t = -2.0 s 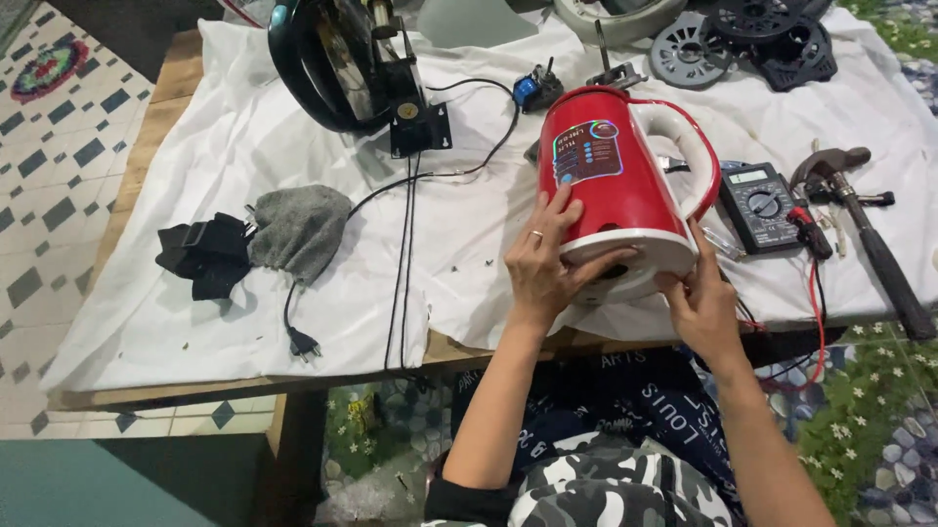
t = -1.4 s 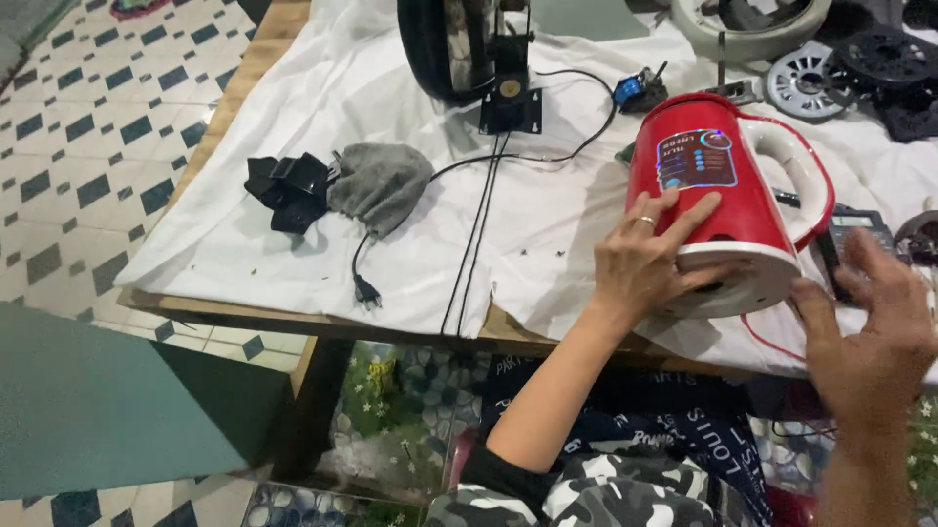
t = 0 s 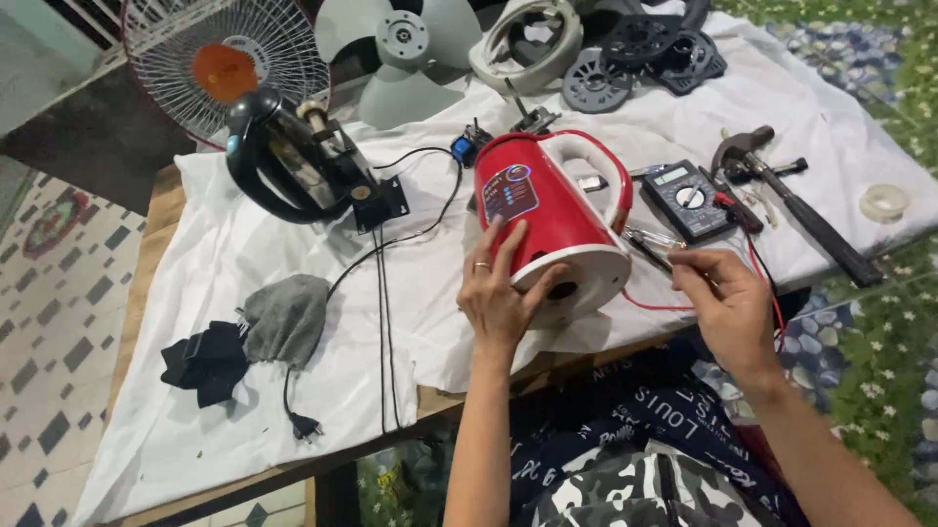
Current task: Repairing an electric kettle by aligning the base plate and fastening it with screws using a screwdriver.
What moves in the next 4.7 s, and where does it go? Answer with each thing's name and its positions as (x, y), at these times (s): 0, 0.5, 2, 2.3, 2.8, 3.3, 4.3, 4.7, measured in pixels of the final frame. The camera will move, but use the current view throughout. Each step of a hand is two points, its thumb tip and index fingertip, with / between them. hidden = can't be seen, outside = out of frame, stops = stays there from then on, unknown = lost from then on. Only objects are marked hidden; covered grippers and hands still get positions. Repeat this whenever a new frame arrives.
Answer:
clear-handled screwdriver: (655, 237) (655, 237) (655, 237) (655, 237) (655, 237) (649, 236) (630, 293) (628, 288)
small dark screw: (668, 258) (606, 294) hidden hidden hidden hidden hidden hidden
left hand: (561, 267)/(521, 224) (566, 264)/(527, 223) (564, 267)/(522, 227) (567, 264)/(521, 225) (562, 258)/(515, 224) (563, 256)/(515, 224) (564, 248)/(516, 216) (567, 246)/(519, 213)
right hand: (674, 271)/(667, 260) (604, 302)/(606, 294) (590, 285)/(641, 260) (586, 281)/(634, 253) (587, 272)/(630, 240) (659, 246)/(655, 223) (662, 322)/(640, 293) (660, 315)/(636, 287)

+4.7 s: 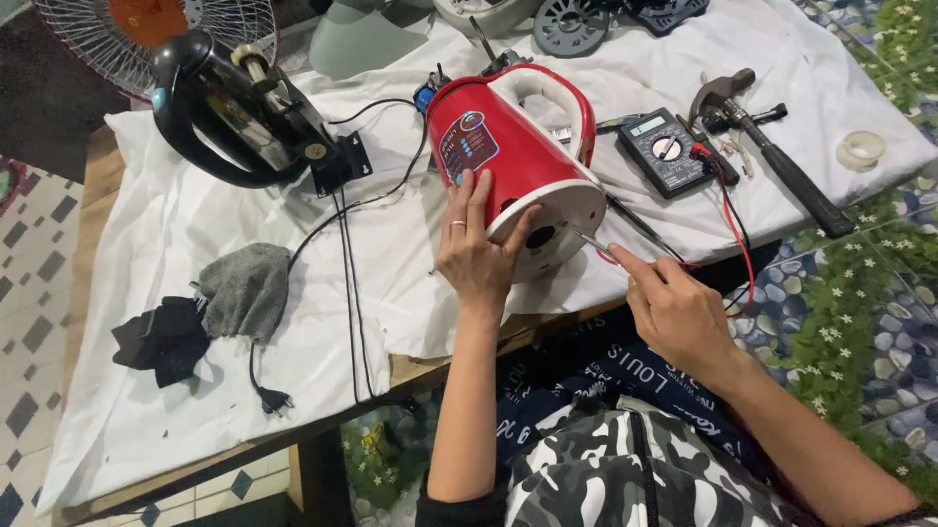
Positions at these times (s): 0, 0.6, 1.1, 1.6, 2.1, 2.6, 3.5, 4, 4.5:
clear-handled screwdriver: (602, 250) (601, 249) (593, 249) (596, 254) (592, 250) (592, 245) (587, 236) (591, 245) (592, 245)
right hand: (634, 278)/(610, 250) (631, 276)/(609, 250) (619, 284)/(608, 260) (608, 281)/(612, 266) (604, 269)/(605, 264) (603, 265)/(612, 259) stops

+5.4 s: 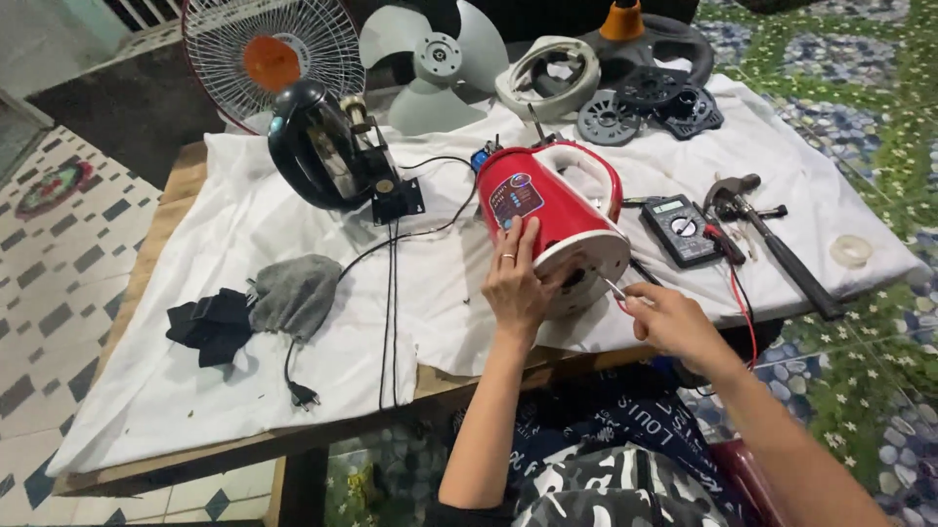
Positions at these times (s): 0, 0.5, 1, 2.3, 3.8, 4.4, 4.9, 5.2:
right hand: (631, 302)/(624, 297) (629, 309)/(640, 304) (633, 313)/(643, 301) (628, 299)/(629, 296) (638, 309)/(625, 296) (641, 303)/(628, 302) (643, 315)/(630, 292) (637, 305)/(629, 294)

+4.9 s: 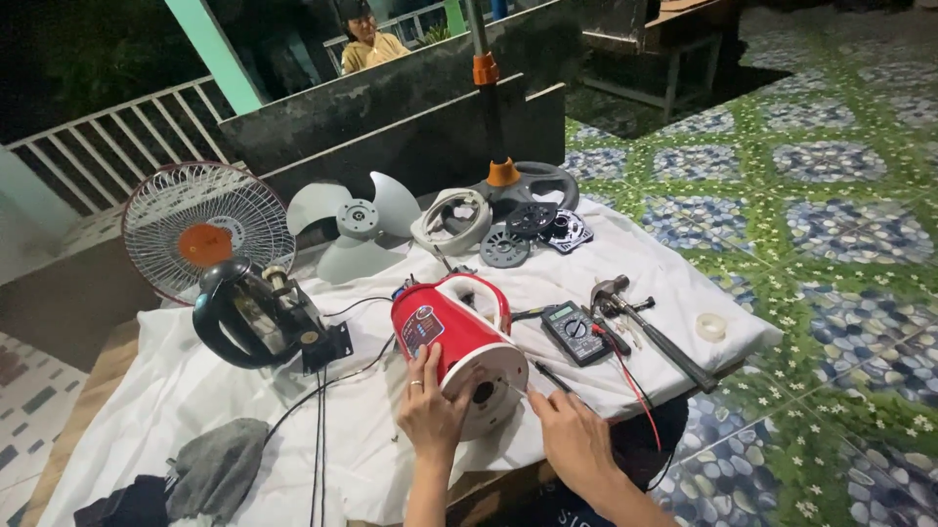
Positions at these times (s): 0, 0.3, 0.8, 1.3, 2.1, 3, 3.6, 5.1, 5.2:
clear-handled screwdriver: (523, 392) (520, 394) (518, 393) (505, 419) (538, 364) (562, 372) stops
small dark screw: (394, 438) (394, 438) (394, 438) (394, 438) (394, 438) (453, 425) (500, 415) hidden hidden
right hand: (546, 415)/(530, 395) (536, 406)/(529, 397) (534, 404)/(527, 396) (518, 434)/(512, 416) (564, 373)/(546, 348) (398, 438)/(400, 450) (498, 425)/(494, 416) (495, 411)/(502, 400) (497, 412)/(503, 400)

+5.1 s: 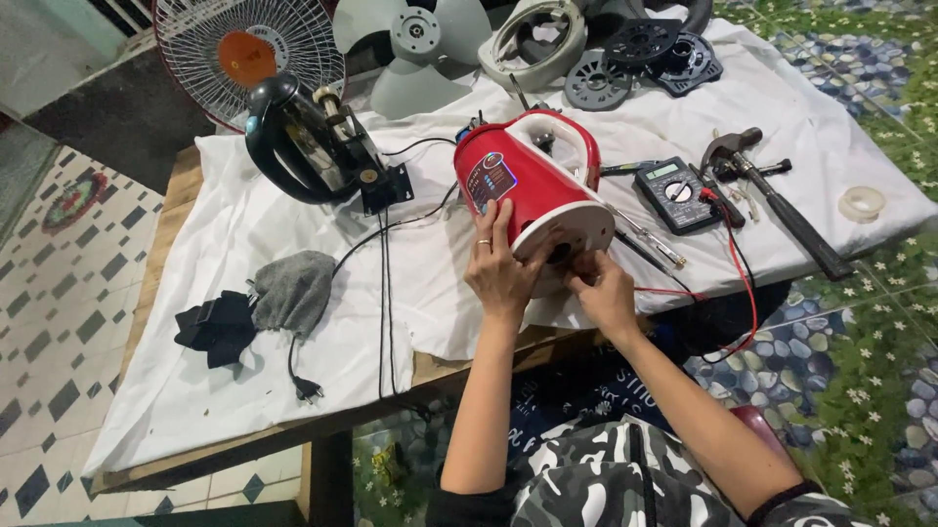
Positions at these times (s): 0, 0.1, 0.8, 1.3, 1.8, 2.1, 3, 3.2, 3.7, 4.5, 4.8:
clear-handled screwdriver: (652, 242) (652, 242) (654, 229) (605, 293) (598, 292) (596, 290) (599, 294) (599, 292) (577, 284) (586, 283) (592, 278)
right hand: (566, 277)/(575, 266) (568, 278)/(575, 267) (673, 244)/(679, 235) (627, 318)/(621, 294) (616, 312)/(609, 290) (614, 311)/(607, 290) (602, 309)/(613, 305) (605, 303)/(616, 305) (585, 304)/(593, 298) (596, 302)/(601, 301) (607, 292)/(604, 287)

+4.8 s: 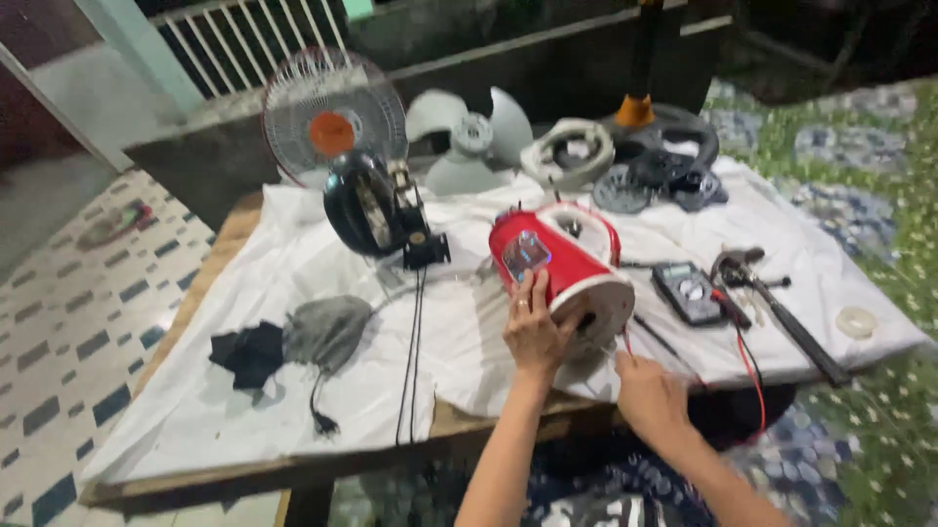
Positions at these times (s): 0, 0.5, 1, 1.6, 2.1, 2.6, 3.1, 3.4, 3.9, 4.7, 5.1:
clear-handled screwdriver: (611, 354) (607, 364) (611, 343) (607, 366) (616, 345) (624, 325) (618, 325) (625, 323) (624, 324) (623, 317) (625, 328)
left hand: (583, 304)/(543, 269) (582, 308)/(539, 271) (579, 301)/(539, 270) (578, 304)/(538, 272) (574, 316)/(540, 267) (576, 313)/(544, 267) (579, 312)/(545, 267) (579, 313)/(548, 267) (579, 313)/(547, 266) (565, 325)/(548, 270) (563, 323)/(549, 266)
right hand: (624, 369)/(621, 364) (606, 380)/(615, 361) (626, 365)/(616, 351) (608, 388)/(612, 366) (630, 367)/(626, 355) (641, 344)/(636, 335) (635, 346)/(627, 333) (639, 332)/(630, 328) (636, 338)/(640, 334) (642, 336)/(641, 329) (626, 346)/(630, 329)

